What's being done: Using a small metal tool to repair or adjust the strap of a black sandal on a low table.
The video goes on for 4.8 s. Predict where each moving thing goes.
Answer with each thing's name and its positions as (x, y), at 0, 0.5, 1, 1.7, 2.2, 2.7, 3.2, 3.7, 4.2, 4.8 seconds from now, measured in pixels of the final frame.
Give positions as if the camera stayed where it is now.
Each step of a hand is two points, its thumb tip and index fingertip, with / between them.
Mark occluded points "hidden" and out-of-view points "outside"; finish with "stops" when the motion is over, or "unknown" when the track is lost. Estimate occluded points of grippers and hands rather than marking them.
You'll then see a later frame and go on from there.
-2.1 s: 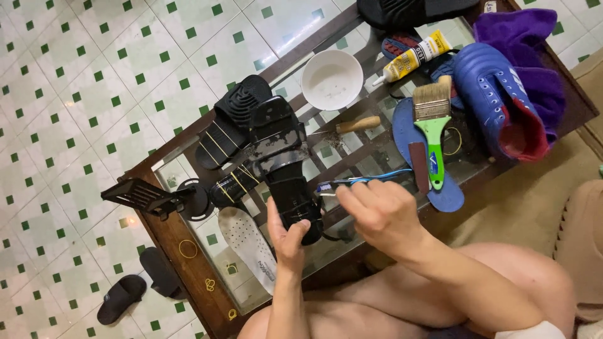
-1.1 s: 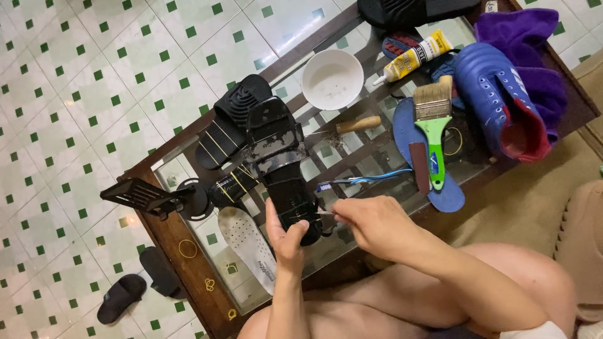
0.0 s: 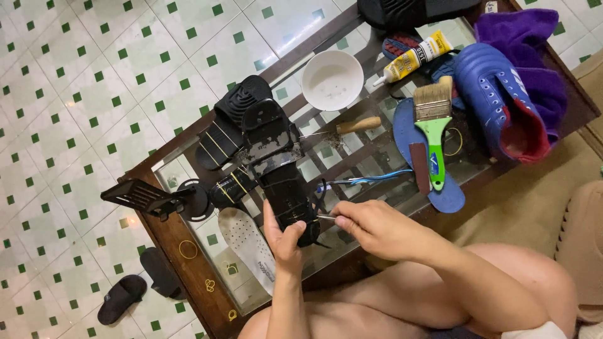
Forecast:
black sandal with worn straps: (279, 172) (278, 173) (280, 172) (287, 171) (279, 170) (290, 168) (289, 169) (282, 167) (260, 174) (254, 172)
small metal tweezers: (327, 218) (328, 215) (326, 212) (362, 162) (391, 157) (337, 184) (341, 183) (344, 189) (339, 221) (336, 222)
left hand: (305, 224)/(291, 194) (305, 226)/(291, 195) (308, 225)/(293, 196) (308, 224)/(297, 195) (303, 223)/(291, 195) (314, 221)/(301, 194) (309, 213)/(300, 190) (312, 215)/(291, 191) (294, 214)/(275, 195) (304, 218)/(274, 197)
right hand: (339, 217)/(345, 231) (340, 214)/(344, 230) (340, 211)/(340, 224) (381, 169)/(371, 171) (407, 167)/(411, 169) (324, 202)/(325, 208) (326, 196)/(329, 201) (327, 203)/(328, 204) (317, 237)/(324, 240) (322, 236)/(321, 238)

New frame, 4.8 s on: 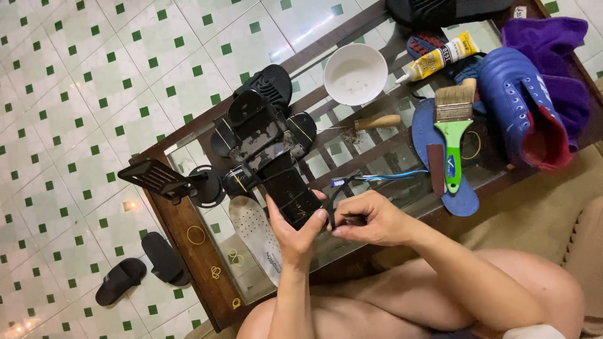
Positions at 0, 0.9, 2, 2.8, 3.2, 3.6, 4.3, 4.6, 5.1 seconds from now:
black sandal with worn straps: (272, 162) (303, 163) (293, 160) (277, 164) (279, 164) (292, 160) (310, 163) (315, 163) (302, 162)
small metal tweezers: (352, 218) (353, 204) (356, 206) (354, 211) (348, 213) (353, 204) (360, 230) (356, 230) (364, 207)
left hand: (321, 212)/(290, 188) (344, 223)/(316, 194) (333, 221)/(307, 191) (323, 216)/(295, 187) (334, 219)/(296, 186) (338, 224)/(305, 187) (349, 231)/(323, 194) (346, 229)/(322, 194) (348, 230)/(317, 191)
right hand: (337, 230)/(336, 232) (336, 221)/(338, 205) (342, 229)/(334, 209) (339, 227)/(342, 233) (338, 232)/(344, 233) (355, 204)/(351, 206) (352, 223)/(349, 224) (351, 224)/(356, 221) (350, 218)/(356, 225)

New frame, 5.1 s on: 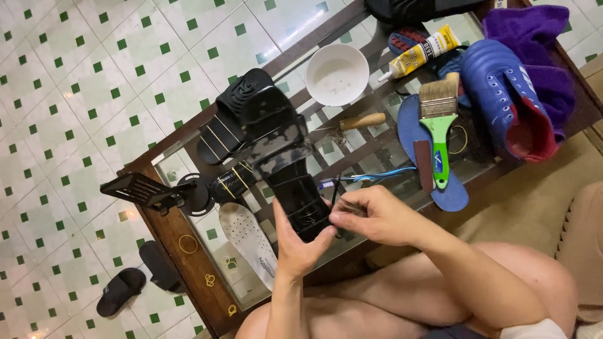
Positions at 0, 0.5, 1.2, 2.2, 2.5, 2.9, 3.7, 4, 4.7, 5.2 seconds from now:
black sandal with worn straps: (286, 166) (270, 169) (278, 166) (271, 165) (267, 166) (273, 165) (272, 163) (277, 160) (278, 167) (260, 171)
small metal tweezers: (351, 208) (347, 217) (340, 222) (349, 226) (347, 223) (344, 226) (345, 214) (343, 196) (347, 201) (345, 212)
left hand: (336, 232)/(303, 193) (321, 226)/(289, 194) (321, 218)/(290, 191) (324, 230)/(319, 225) (321, 226)/(317, 223) (317, 222)/(315, 222) (315, 218)/(313, 219) (317, 218)/(314, 221) (321, 226)/(316, 228) (312, 224)/(313, 231)
right hand: (338, 220)/(344, 226) (335, 232)/(347, 240) (335, 229)/(347, 235) (337, 239)/(344, 240) (336, 232)/(345, 235) (333, 234)/(341, 236) (340, 239)/(341, 220) (351, 207)/(349, 204) (334, 214)/(339, 221) (332, 229)/(335, 233)

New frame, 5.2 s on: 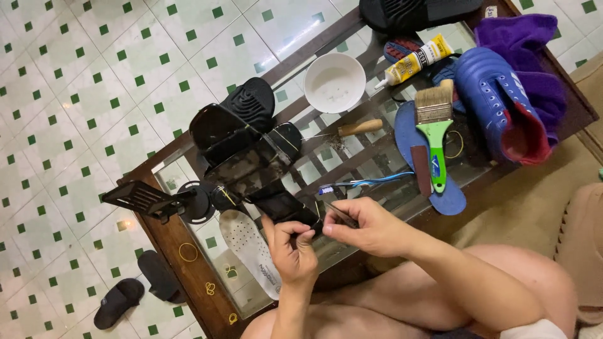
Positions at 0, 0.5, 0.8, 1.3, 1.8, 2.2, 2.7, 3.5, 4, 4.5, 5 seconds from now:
black sandal with worn straps: (257, 176) (259, 174) (254, 174) (250, 173) (262, 172) (259, 173) (281, 166) (267, 171) (257, 174) (266, 178) (288, 182)
small metal tweezers: (341, 215) (341, 219) (345, 215) (340, 219) (339, 218) (341, 217) (338, 214) (341, 231) (342, 228) (336, 219) (347, 231)
left hand: (308, 227)/(309, 234) (312, 228)/(312, 231) (313, 225)/(313, 231) (309, 225)/(308, 227) (314, 227)/(313, 230) (316, 225)/(313, 231) (329, 238)/(322, 227) (311, 237)/(308, 238) (310, 233)/(304, 236) (309, 233)/(306, 244) (319, 234)/(318, 243)
right hand: (328, 232)/(332, 236) (325, 233)/(333, 236) (324, 226)/(333, 230) (323, 230)/(328, 229) (326, 235)/(334, 234) (325, 227)/(334, 232) (335, 231)/(338, 232) (334, 242)/(333, 243) (331, 242)/(329, 241) (345, 225)/(346, 221) (340, 234)/(331, 227)

